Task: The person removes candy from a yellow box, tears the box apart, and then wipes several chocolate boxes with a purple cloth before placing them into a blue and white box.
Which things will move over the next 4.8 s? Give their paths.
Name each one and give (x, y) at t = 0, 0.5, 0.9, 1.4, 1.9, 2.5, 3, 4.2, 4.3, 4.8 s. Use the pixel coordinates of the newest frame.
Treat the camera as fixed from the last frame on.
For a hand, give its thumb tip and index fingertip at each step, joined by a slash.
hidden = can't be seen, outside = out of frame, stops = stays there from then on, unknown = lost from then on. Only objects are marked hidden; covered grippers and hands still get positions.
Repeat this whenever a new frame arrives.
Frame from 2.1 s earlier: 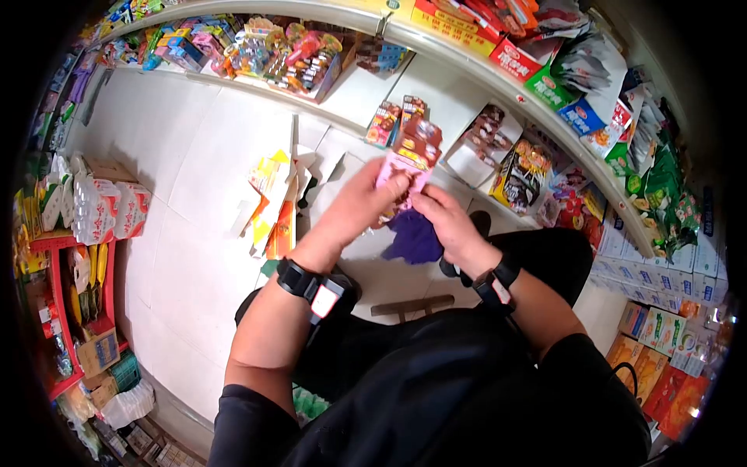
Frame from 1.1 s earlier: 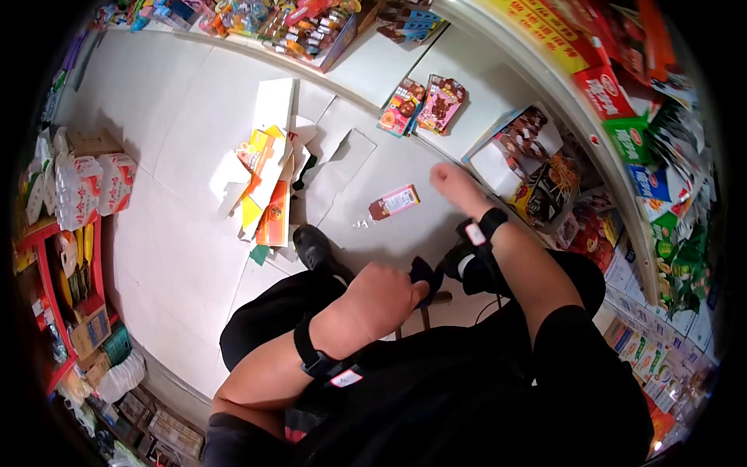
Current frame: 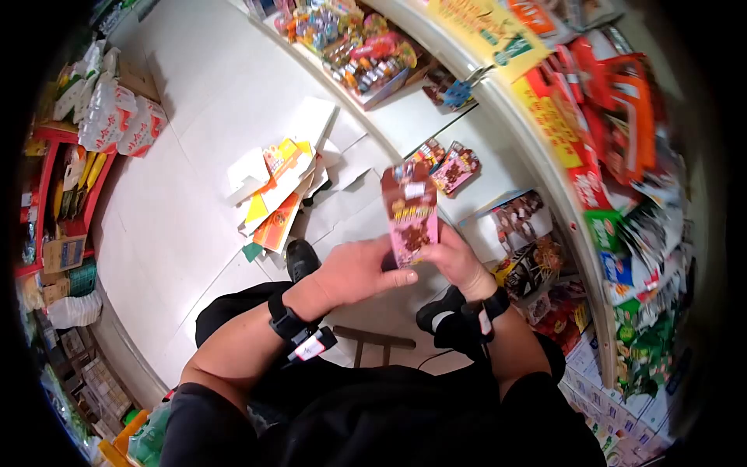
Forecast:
purple cloth: hidden (413, 446) outside outside hidden hidden outside outside outside outside
pink chocolate box: (411, 214) (458, 361) (463, 432) (469, 449) (454, 431) (443, 419) outside (435, 432) (438, 440) (409, 460)
left hand: (416, 276)/(396, 255) (450, 444)/(454, 417) outside outside outside outside/(423, 450) outside outside/(448, 451) outside/(448, 460) outside
right hand: (419, 245)/(401, 209) (513, 410)/(516, 383) (494, 460)/(491, 450) outside outside outside outside outside outside outside

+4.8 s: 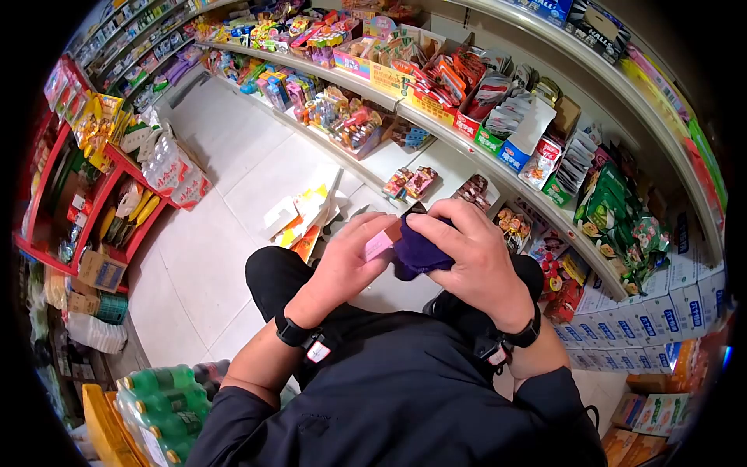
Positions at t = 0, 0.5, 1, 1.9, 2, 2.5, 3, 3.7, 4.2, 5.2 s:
purple cloth: (419, 248) (421, 259) (445, 228) (465, 229) (447, 250) (461, 246) (453, 251) (456, 247) (471, 239) (445, 235)
pink chocolate box: (383, 241) (383, 246) (391, 247) (414, 229) (410, 212) (402, 202) (394, 179) stops
orange and brown chocolate box: hidden hidden hidden hidden hidden hidden hidden (458, 209) (455, 214) (426, 225)
left hand: (382, 251)/(393, 214) (378, 255)/(391, 222) (380, 264)/(391, 229) (406, 250)/(412, 216) (404, 236)/(407, 212) (399, 205)/(402, 202) (393, 181)/(389, 182) (456, 221)/(463, 206) (458, 211)/(458, 201) (423, 237)/(418, 215)
right hand: (430, 255)/(414, 219) (433, 252)/(423, 224) (458, 219)/(453, 201) (460, 239)/(467, 211) (449, 255)/(451, 231) (474, 234)/(468, 217) (458, 242)/(450, 236) (460, 246)/(453, 239) (474, 233)/(474, 229) (445, 241)/(448, 218)

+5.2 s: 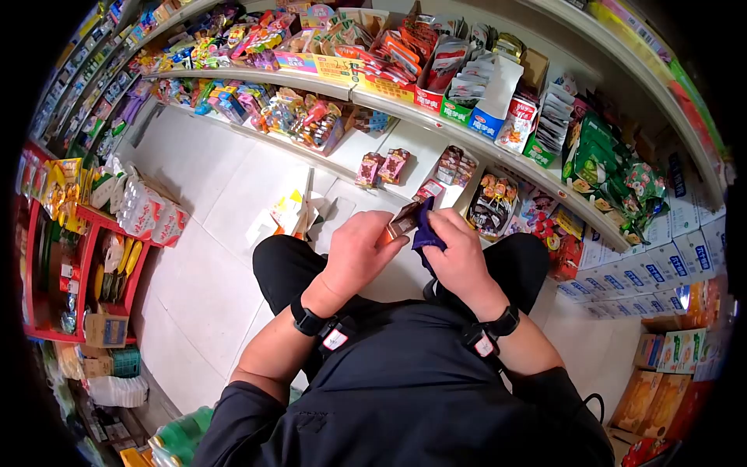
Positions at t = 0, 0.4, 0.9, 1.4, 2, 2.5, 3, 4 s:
purple cloth: (426, 231) (410, 252) (430, 253) (456, 235) (464, 224) (458, 215) (418, 257) (434, 220)
orange and brown chocolate box: (404, 221) (402, 223) (400, 225) (379, 208) (415, 178) stops
red and brown chocolate box: (430, 191) (430, 191) (430, 191) (430, 191) (433, 179) (441, 191) (408, 203) (395, 223)
left hand: (402, 238)/(391, 216) (403, 240)/(403, 222) (407, 244)/(405, 218) (384, 195)/(374, 198) (413, 194)/(423, 186) (430, 178)/(430, 181) (411, 226)/(418, 203) (393, 237)/(389, 220)
right hand: (427, 238)/(425, 212) (419, 267)/(414, 242) (437, 262)/(435, 233) (460, 228)/(455, 214) (467, 229)/(462, 218) (457, 224)/(460, 201) (423, 247)/(417, 221) (439, 236)/(433, 219)

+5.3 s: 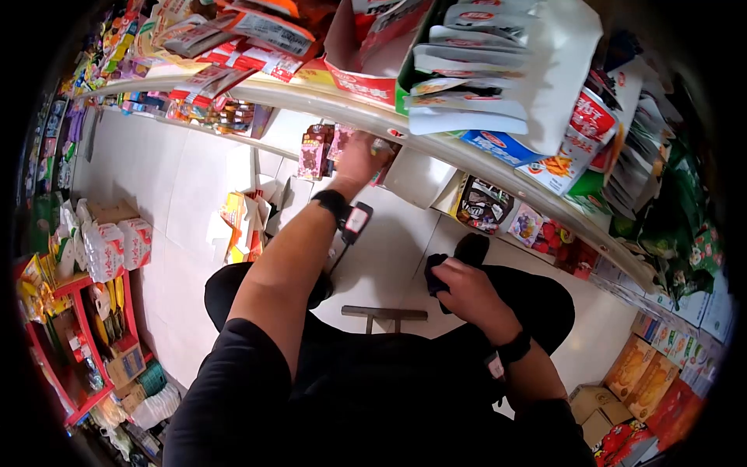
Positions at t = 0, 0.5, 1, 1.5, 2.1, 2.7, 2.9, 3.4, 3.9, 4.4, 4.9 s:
purple cloth: (438, 278) (432, 285) (421, 320) (381, 384) (345, 423) (393, 416) (374, 421) (390, 464) (351, 451) (337, 446) (422, 329)
teal and brown chocolate box: hidden (430, 154) (384, 372) (338, 396) (338, 401) (338, 407) (337, 409) (329, 458) (328, 431) (355, 417) (331, 254)
left hand: (393, 149)/(391, 132) (423, 166)/(422, 161) (350, 316)/(353, 317) (319, 378)/(349, 342) (352, 393)/(353, 374) (346, 403)/(341, 381) (350, 404)/(345, 382) (344, 435)/(324, 439) (327, 404)/(328, 419) (342, 394)/(347, 398) (338, 237)/(340, 227)
right hand: (444, 287)/(438, 274) (443, 289)/(440, 274) (400, 336)/(385, 302) (361, 381)/(350, 346) (360, 427)/(339, 433) (398, 418)/(388, 413) (384, 420)/(374, 423) (388, 456)/outside (357, 446)/(335, 461) (356, 442)/(329, 453) (426, 320)/(415, 294)

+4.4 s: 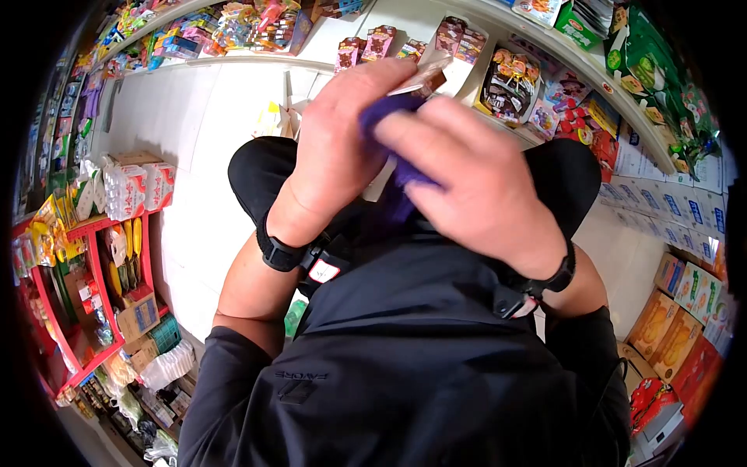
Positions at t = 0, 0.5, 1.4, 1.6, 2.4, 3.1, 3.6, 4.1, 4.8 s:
purple cloth: (394, 146) (462, 144) (468, 121) (470, 110) (412, 159) (404, 182) (413, 207) (345, 219) (419, 172)
teal and brown chocolate box: (418, 79) (369, 109) hidden hidden (394, 54) stops
pink chocolate box: hidden hidden hidden (438, 40) (371, 126) (359, 146) (364, 153) (374, 132) (356, 128)
left hand: (397, 113)/(408, 65) (377, 91)/(377, 90) (440, 35)/(440, 29) (432, 29)/(430, 28) (370, 147)/(373, 111) (351, 179)/(346, 151) (360, 181)/(354, 132) (361, 157)/(355, 119) (357, 143)/(359, 104)
right hand: (415, 173)/(387, 124) (465, 132)/(451, 109) (476, 131)/(464, 113) (476, 118)/(469, 98) (418, 154)/(413, 114) (434, 167)/(403, 136) (427, 193)/(404, 147) (365, 238)/(325, 185) (424, 170)/(396, 138)

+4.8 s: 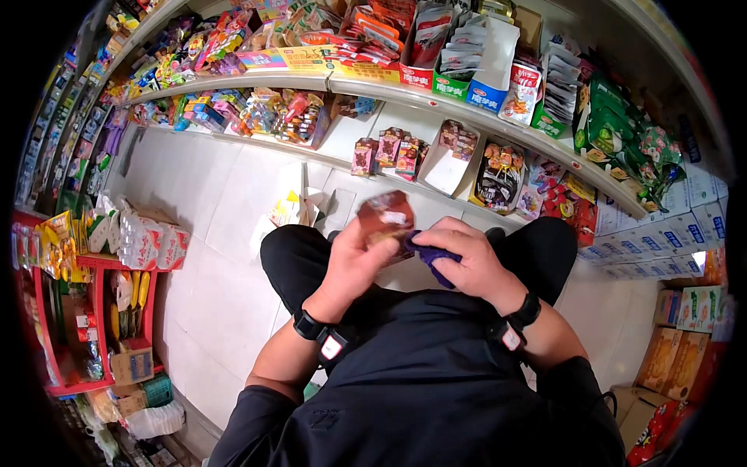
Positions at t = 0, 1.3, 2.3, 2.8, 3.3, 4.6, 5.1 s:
purple cloth: (434, 257) (457, 216) (444, 200) (430, 232) (403, 248) (423, 238) (429, 233)
pink chocolate box: (386, 224) (391, 153) stops
orange and purple chocolate box: hidden hidden (417, 184) (385, 215) (392, 224) (397, 230) (396, 223)
left hand: (392, 236)/(391, 207) (466, 146)/(466, 138) (403, 179)/(406, 174) (393, 231)/(389, 197) (389, 232)/(393, 196) (402, 241)/(402, 205) (409, 245)/(409, 218)
right hand: (437, 255)/(419, 233) (460, 223)/(452, 211) (437, 199)/(434, 173) (424, 234)/(419, 190) (411, 253)/(402, 208) (417, 250)/(425, 223) (427, 241)/(435, 218)

